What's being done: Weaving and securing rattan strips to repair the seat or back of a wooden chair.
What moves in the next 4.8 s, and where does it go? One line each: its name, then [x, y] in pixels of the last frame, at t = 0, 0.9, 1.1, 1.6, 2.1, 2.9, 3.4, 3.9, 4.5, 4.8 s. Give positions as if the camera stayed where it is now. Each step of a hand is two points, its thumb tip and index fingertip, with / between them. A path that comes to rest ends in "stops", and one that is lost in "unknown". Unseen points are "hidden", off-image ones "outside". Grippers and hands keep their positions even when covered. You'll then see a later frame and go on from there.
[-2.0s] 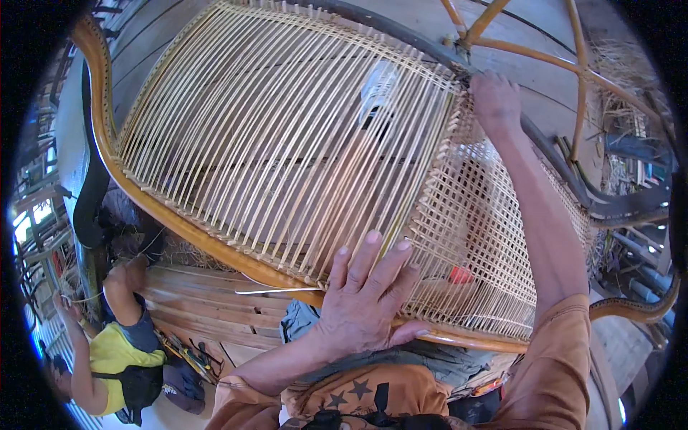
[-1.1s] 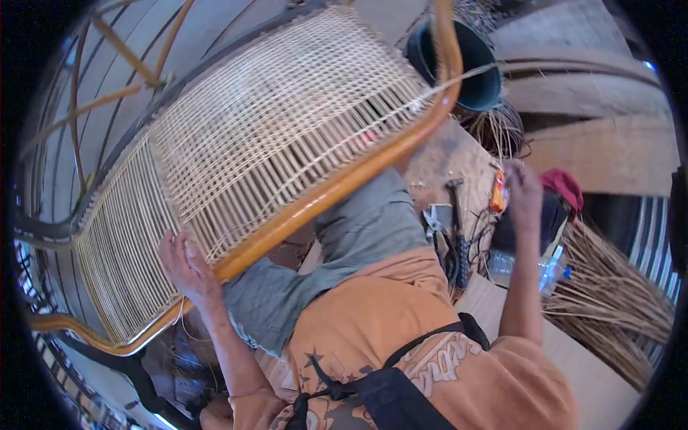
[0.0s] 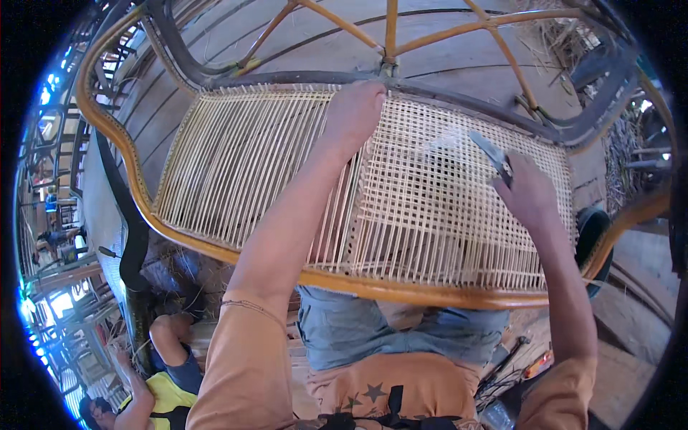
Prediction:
metal snips with black loop handles: [501, 164] [412, 98] [414, 99] [419, 102] [417, 102] [426, 145] [413, 141] [421, 144] [410, 135] [475, 184]
left hand: [379, 96]/[380, 93] [392, 88]/[389, 86] [394, 87]/[389, 86] [392, 88]/[389, 89] [393, 88]/[394, 87] [391, 83]/[390, 84] [390, 85]/[387, 86] [393, 86]/[391, 88] [383, 72]/[379, 69] [348, 124]/[343, 121]
right hand: [494, 182]/[509, 165] [423, 112]/[423, 89] [421, 114]/[420, 88] [420, 117]/[418, 84] [419, 116]/[419, 81] [409, 105]/[406, 133] [397, 99]/[390, 122] [393, 105]/[398, 128] [388, 101]/[404, 127] [483, 163]/[477, 183]

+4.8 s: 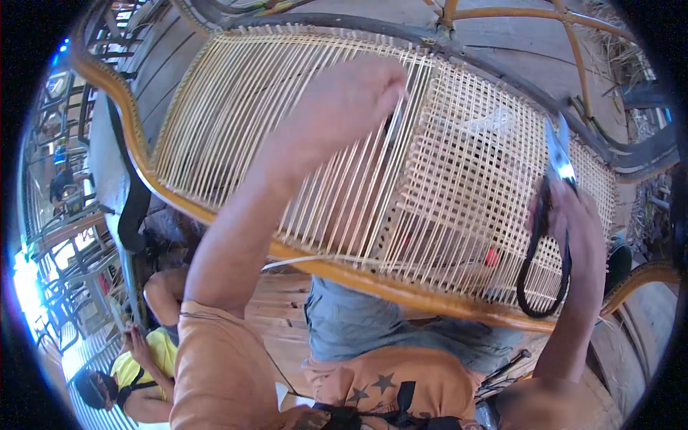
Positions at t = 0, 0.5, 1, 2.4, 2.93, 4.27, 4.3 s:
metal snips with black loop handles: [553, 210] [531, 324] [531, 320] [536, 314] hidden hidden hidden
left hand: [407, 89]/[398, 83] [397, 198]/[389, 192] [393, 200]/[392, 192] [414, 191]/[419, 173] [417, 206]/[411, 176] [330, 178]/[322, 163] [308, 178]/[302, 164]
right hand: [557, 179]/[541, 198] [539, 305]/[523, 299] [544, 301]/[525, 294] [528, 306]/[515, 299] [547, 353]/[549, 333] [587, 326]/[578, 312] [588, 316]/[579, 303]

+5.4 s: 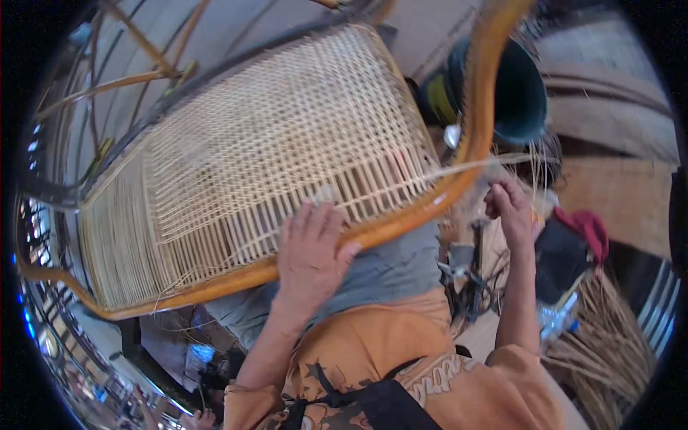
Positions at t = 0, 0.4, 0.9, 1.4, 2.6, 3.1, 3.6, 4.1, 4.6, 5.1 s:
small knife with dark wrapped handle: hidden hidden hidden [491, 281] [243, 249] [241, 223] [264, 197] [246, 201] [230, 260] [212, 266]
left hand: [356, 246]/[339, 214] [344, 234]/[338, 210] [340, 232]/[337, 215] [272, 276]/[258, 259] [195, 268]/[184, 257] [199, 273]/[188, 262] [196, 274]/[190, 263] [196, 271]/[190, 263] [192, 277]/[180, 266] unknown
right hand: [494, 187]/[485, 190] [473, 269]/[474, 268] [447, 304]/[456, 294] [484, 290]/[480, 278] [244, 248]/[246, 233] [243, 224]/[254, 209] [274, 198]/[283, 190] [262, 224]/[265, 215] [236, 250]/[236, 238] [211, 245]/[212, 239]

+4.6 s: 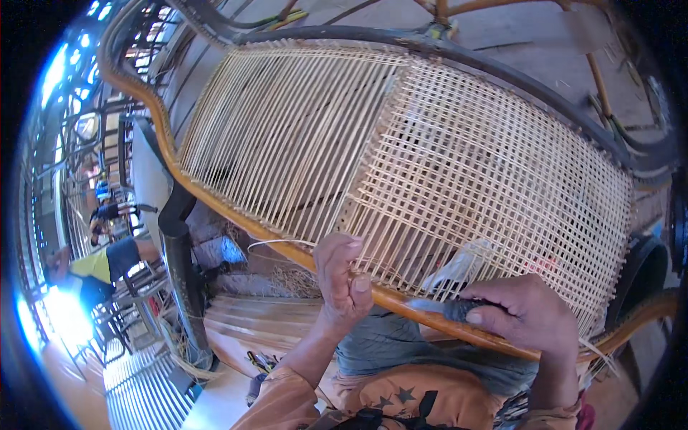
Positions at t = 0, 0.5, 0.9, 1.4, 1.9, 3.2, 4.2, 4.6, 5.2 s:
small knife with dark wrapped handle: [450, 310] [424, 298] [422, 228] [413, 221] [437, 230] [557, 316] [516, 310] [543, 380] [509, 328]
right hand: [476, 314]/[471, 291] [453, 286]/[444, 269] [442, 241]/[442, 229] [435, 236]/[433, 225] [457, 232]/[454, 226] [572, 331]/[566, 314] [549, 293]/[541, 281] [542, 379]/[541, 363] [526, 382]/[529, 383]

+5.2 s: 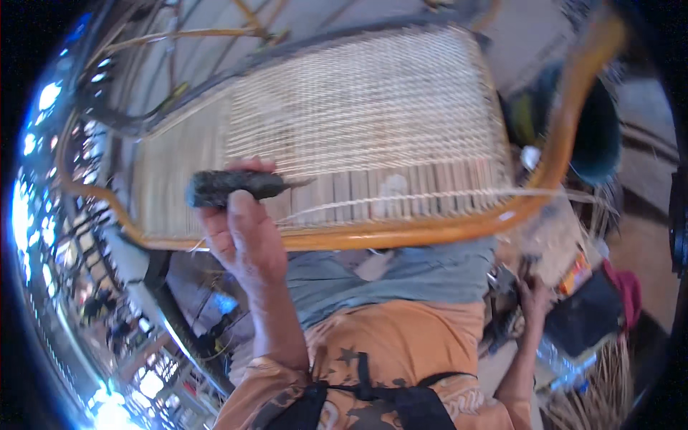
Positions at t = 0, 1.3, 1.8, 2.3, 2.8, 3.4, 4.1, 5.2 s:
small knife with dark wrapped handle: [245, 187] [300, 160] [308, 151] [322, 141] [313, 144] [345, 134] [497, 305] hidden
hammer with black wrapped handle: [527, 277] [420, 191] [428, 192] [453, 205] [454, 205] [463, 207] [525, 275] [545, 258]
left hand: [232, 199]/[209, 162] [332, 143]/[317, 147] [339, 135]/[326, 139] [355, 126]/[341, 135] [353, 124]/[339, 133] [378, 122]/[363, 130] [486, 376]/[507, 375] [370, 283]/[340, 212]
right hand: [520, 283]/[527, 282] [397, 211]/[402, 200] [408, 207]/[409, 202] [427, 214]/[430, 206] [431, 214]/[431, 209] [433, 214]/[436, 206] [508, 307]/[496, 299] [537, 255]/[543, 256]

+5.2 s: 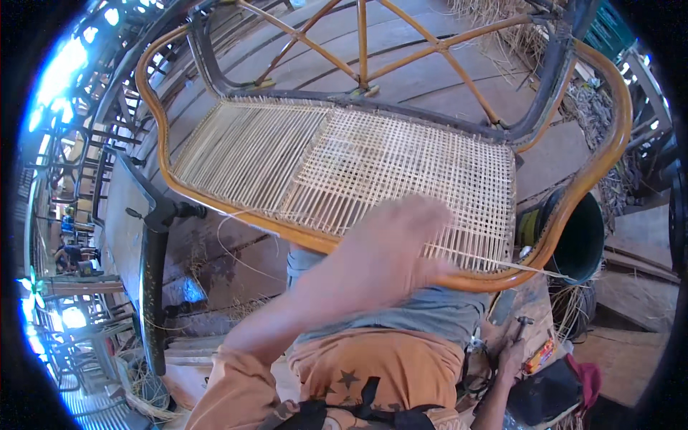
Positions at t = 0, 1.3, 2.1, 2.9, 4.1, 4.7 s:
hammer with black wrapped handle: [517, 338] [519, 337] [506, 346] stops
left hand: [439, 266]/[437, 216] [358, 246]/[350, 221] [359, 240]/[354, 224] stops
right hand: [510, 337]/[514, 341] [513, 335]/[525, 332] [476, 292]/[475, 288] [468, 288]/[469, 288] [473, 287]/[474, 287] [478, 286]/[477, 284]

